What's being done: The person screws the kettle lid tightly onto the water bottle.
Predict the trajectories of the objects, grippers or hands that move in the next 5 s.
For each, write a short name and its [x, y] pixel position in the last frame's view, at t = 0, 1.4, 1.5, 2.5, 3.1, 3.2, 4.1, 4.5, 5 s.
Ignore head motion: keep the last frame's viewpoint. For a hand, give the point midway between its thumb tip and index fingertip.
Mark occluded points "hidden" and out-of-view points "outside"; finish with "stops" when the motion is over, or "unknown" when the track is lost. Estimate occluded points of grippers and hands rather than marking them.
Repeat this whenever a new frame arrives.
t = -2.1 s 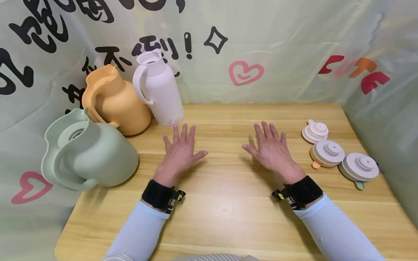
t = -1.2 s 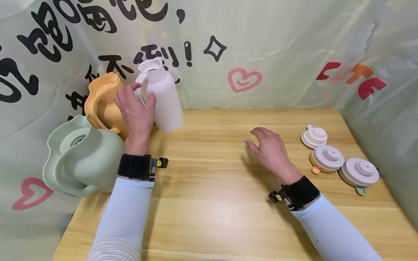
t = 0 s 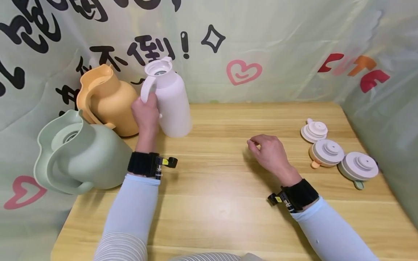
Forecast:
tall white thermos jug: [170, 100] [193, 119] [194, 119] [202, 122] [212, 123] [213, 124] [218, 126] stops
small white lid: [315, 130] [315, 130] [306, 129] [277, 126] [259, 86] [255, 81] [218, 75] [207, 86] [204, 93]
left hand: [156, 99] [182, 122] [184, 123] [200, 130] [212, 136] [213, 137] [222, 141] stops
right hand: [253, 142] [313, 121] [317, 123] [284, 125] [270, 83] [266, 76] [225, 71] [210, 89] [207, 95]

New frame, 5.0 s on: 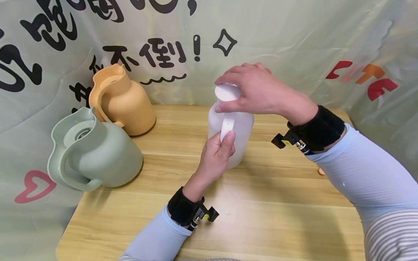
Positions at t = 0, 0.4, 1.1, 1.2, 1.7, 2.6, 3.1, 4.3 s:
right hand: [221, 96] [236, 88] [244, 88] [246, 86] [236, 87] [246, 78] [239, 90] [238, 94]

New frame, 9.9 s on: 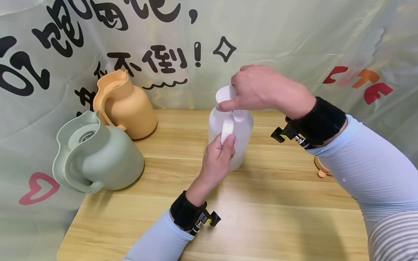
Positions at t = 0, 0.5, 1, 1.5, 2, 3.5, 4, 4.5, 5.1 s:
tall white thermos jug: [232, 132] [232, 132] [230, 132] [231, 131] [231, 132] [230, 130] [230, 128] [237, 130] [257, 125]
small white lid: [227, 96] [226, 96] [228, 97] [228, 97] [227, 97] [233, 96] [233, 96] [243, 94] [268, 89]
left hand: [237, 143] [239, 143] [241, 144] [242, 142] [241, 142] [241, 143] [231, 156] [231, 174] [233, 180]
right hand: [234, 102] [234, 101] [227, 100] [229, 101] [229, 101] [250, 105] [230, 137] [253, 134] [283, 113]

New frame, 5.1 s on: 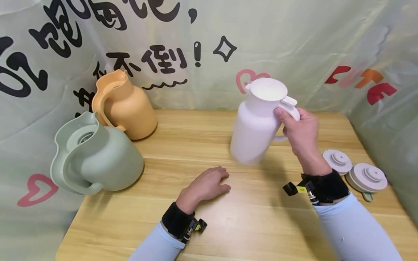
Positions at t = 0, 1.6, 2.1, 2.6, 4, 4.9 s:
tall white thermos jug: [258, 126] [335, 106] [344, 105] hidden [349, 104] [349, 104]
small white lid: [268, 90] [366, 67] [381, 67] hidden [385, 67] [385, 67]
right hand: [284, 114] [371, 85] [383, 84] unknown

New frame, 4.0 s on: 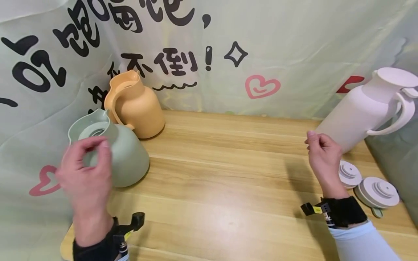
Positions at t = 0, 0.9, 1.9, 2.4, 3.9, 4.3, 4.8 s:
green thermos jug: [119, 151] [113, 151] [142, 146] [172, 143] [222, 143] stops
left hand: [107, 139] [82, 153] [121, 151] [155, 142] [218, 144] stops
right hand: [314, 138] [282, 154] [281, 158] [278, 160] [316, 164] [365, 170] [403, 184]

